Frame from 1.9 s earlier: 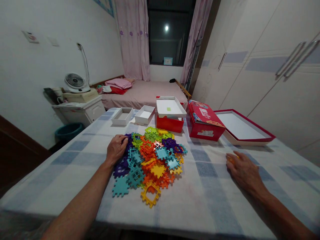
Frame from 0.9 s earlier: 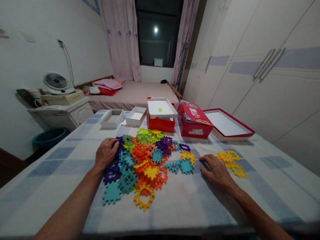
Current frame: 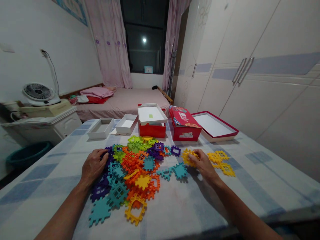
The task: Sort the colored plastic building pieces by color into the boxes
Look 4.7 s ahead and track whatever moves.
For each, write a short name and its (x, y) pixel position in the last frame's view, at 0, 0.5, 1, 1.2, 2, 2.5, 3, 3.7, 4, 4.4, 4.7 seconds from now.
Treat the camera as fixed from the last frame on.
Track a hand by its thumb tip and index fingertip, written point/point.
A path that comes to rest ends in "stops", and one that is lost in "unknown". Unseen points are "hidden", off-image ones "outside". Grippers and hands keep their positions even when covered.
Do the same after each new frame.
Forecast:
solid yellow square piece: (143, 181) (143, 181) (143, 181) (142, 180) (142, 210) (129, 209) (133, 210) (164, 181) (209, 156) (207, 159) (207, 159)
yellow square frame piece: (135, 210) (135, 210) (135, 210) (135, 210) (135, 210) (124, 206) (121, 210) (161, 179) (208, 154) hidden hidden
yellow toothed plastic piece: (131, 175) (131, 175) (131, 175) (131, 175) (131, 175) (131, 175) (131, 175) (131, 175) (131, 175) (130, 174) (141, 163)
right hand: (190, 153)/(192, 154) (203, 216)/(192, 205) (154, 197)/(144, 193) (141, 190)/(143, 179) (143, 212)/(144, 210) (136, 211)/(131, 206) (139, 216)/(133, 215) (167, 183)/(163, 172) (207, 154)/(208, 147) (134, 176)/(128, 172) (146, 159)/(143, 162)

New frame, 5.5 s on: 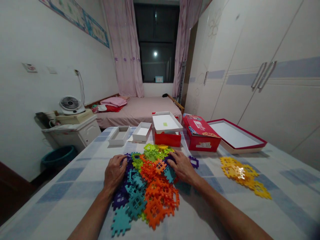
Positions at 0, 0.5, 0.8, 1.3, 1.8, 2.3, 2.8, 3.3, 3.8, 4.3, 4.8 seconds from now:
yellow plastic frame piece: hidden (165, 147) (166, 149) (180, 153) (224, 162) hidden hidden hidden hidden hidden hidden
small yellow plastic piece: hidden hidden hidden (164, 148) (164, 148) (162, 156) (196, 153) (221, 158) hidden hidden hidden
yellow plastic building piece: hidden hidden hidden hidden hidden hidden (161, 150) (161, 150) (163, 148) (213, 151) (221, 158)
right hand: (169, 160)/(168, 153) (171, 151)/(173, 148) (171, 154)/(171, 151) (181, 157)/(183, 151) (198, 154)/(192, 148) (167, 159)/(163, 160) (201, 148)/(196, 148) (183, 151)/(180, 150) (163, 152)/(164, 150) (216, 151)/(214, 150) (238, 159)/(240, 157)

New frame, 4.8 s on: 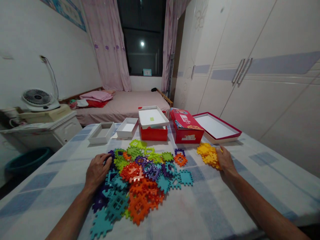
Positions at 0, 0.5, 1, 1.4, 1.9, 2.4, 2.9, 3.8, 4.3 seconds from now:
bunch of yellow plastic pieces: hidden hidden (172, 161) (170, 158) (169, 157) (169, 151) (152, 165) (152, 163) (190, 148)
right hand: (219, 149)/(221, 147) (145, 187)/(139, 170) (145, 195)/(144, 176) (167, 157)/(166, 155) (168, 160)/(167, 155) (166, 154)/(167, 146) (150, 176)/(149, 161) (152, 171)/(152, 159) (193, 143)/(191, 145)

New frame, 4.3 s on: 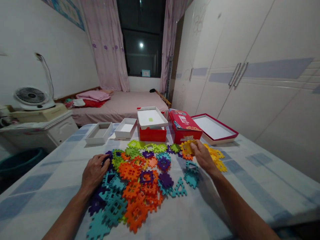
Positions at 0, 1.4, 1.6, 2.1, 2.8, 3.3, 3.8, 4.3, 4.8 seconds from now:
bunch of yellow plastic pieces: (187, 148) (197, 147) (202, 150) hidden hidden hidden hidden hidden hidden
bunch of orange plastic pieces: (186, 156) (186, 156) (186, 156) (184, 157) (149, 188) (143, 192) (145, 187) (143, 187) (149, 178)
right hand: (190, 143)/(189, 146) (203, 145)/(200, 143) (213, 145)/(213, 141) (184, 155)/(185, 153) (158, 181)/(159, 181) (148, 191)/(150, 187) (149, 184)/(150, 177) (149, 196)/(147, 175) (157, 176)/(158, 179)

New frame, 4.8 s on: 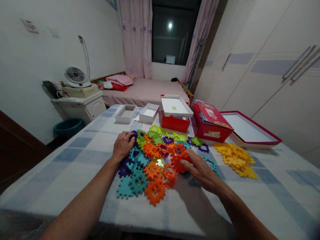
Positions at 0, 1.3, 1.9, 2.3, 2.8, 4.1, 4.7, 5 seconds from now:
bunch of orange plastic pieces: (180, 161) (277, 166) (279, 167) stops
stack of orange square pieces: hidden (164, 177) (164, 177) (168, 194) (167, 190) (158, 178) (224, 168) (281, 166)
right hand: (179, 163)/(179, 165) (286, 162)/(288, 164) (168, 182)/(165, 173) (168, 186)/(168, 191) (168, 190)/(169, 186) (160, 185)/(158, 170) (224, 167)/(226, 162) (279, 161)/(288, 164)

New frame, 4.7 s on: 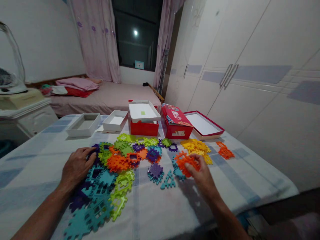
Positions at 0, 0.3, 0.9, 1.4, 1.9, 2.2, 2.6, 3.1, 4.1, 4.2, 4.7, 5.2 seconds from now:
stack of orange square pieces: (187, 163) (225, 150) (220, 149) (220, 149) (220, 149) (220, 149) (220, 149) (220, 149) (220, 149) (220, 149) hidden hidden
bunch of orange frame pieces: hidden hidden hidden (155, 158) (157, 156) (150, 154) (141, 150) (148, 146) (162, 147) (181, 145) (211, 145) (211, 145)
right hand: (187, 163)/(189, 158) (223, 147)/(229, 148) (155, 155)/(156, 145) (162, 148)/(164, 147) (158, 160)/(159, 156) (151, 153)/(155, 157) (144, 155)/(146, 151) (147, 148)/(149, 149) (161, 147)/(160, 146) (180, 145)/(179, 143) (215, 138)/(219, 136) (118, 175)/(117, 157)

